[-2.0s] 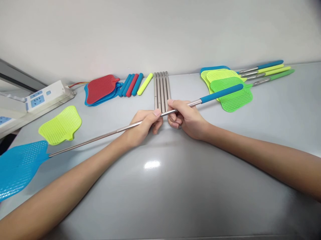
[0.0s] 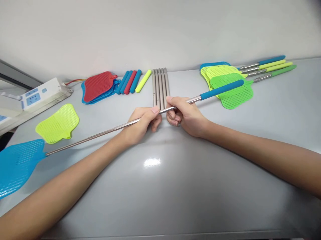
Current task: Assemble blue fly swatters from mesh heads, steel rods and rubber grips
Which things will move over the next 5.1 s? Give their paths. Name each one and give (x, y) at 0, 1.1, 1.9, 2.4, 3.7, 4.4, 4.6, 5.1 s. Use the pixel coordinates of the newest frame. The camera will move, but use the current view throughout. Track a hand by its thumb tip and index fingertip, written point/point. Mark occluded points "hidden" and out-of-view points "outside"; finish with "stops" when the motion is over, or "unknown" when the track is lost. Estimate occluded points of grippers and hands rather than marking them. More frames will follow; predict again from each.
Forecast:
blue telescopic fly swatter: (115, 129) (114, 128) (115, 128) (114, 128) (112, 119) stops
left hand: (158, 107)/(156, 131) (158, 108)/(156, 131) (158, 107)/(155, 131) (158, 108)/(156, 131) (155, 105)/(148, 125) (151, 105)/(136, 120) stops
right hand: (167, 97)/(176, 117) (166, 96)/(176, 116) (165, 97)/(177, 116) (165, 96)/(177, 119) (167, 98)/(182, 110) (169, 99)/(184, 106) stops

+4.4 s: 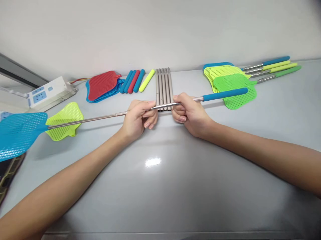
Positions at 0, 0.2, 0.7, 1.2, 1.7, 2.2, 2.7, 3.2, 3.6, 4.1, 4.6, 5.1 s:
blue telescopic fly swatter: (116, 115) (117, 115) (117, 115) (118, 115) (119, 114) (119, 115) (120, 118) (117, 122) (116, 130) (116, 124) (116, 124) (118, 125)
left hand: (155, 104)/(140, 119) (155, 104)/(140, 119) (154, 104)/(139, 118) (153, 104)/(139, 118) (153, 103)/(138, 117) (152, 103)/(138, 117) (157, 102)/(147, 121) (161, 103)/(154, 126) (168, 113)/(161, 132) (166, 108)/(163, 132) (167, 111)/(164, 131) (168, 111)/(165, 132)
right hand: (173, 98)/(187, 106) (173, 98)/(187, 106) (173, 97)/(188, 105) (172, 96)/(189, 103) (174, 95)/(191, 101) (174, 94)/(192, 101) (173, 91)/(191, 102) (172, 93)/(187, 107) (163, 103)/(180, 123) (163, 107)/(176, 129) stops

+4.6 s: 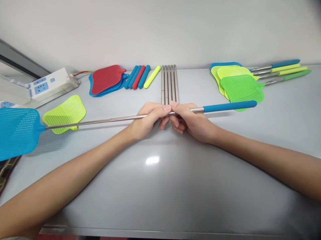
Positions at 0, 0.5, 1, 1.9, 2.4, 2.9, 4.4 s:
left hand: (174, 108)/(169, 129) (174, 108)/(170, 130) (174, 107)/(167, 130) (168, 105)/(151, 120) (166, 105)/(149, 120) (167, 105)/(151, 121) (169, 102)/(159, 122)
right hand: (168, 101)/(181, 128) (169, 103)/(182, 128) (169, 102)/(183, 126) (173, 103)/(192, 115) (180, 102)/(197, 113) (183, 100)/(199, 112) (174, 99)/(186, 123)

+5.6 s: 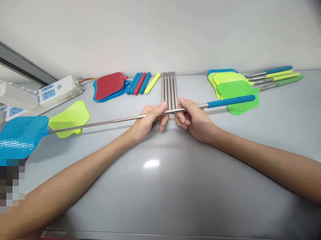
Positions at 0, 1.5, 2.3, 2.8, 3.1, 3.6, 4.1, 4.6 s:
blue telescopic fly swatter: (122, 119) (125, 130) (126, 132) stops
left hand: (166, 103)/(163, 127) (172, 111)/(167, 133) stops

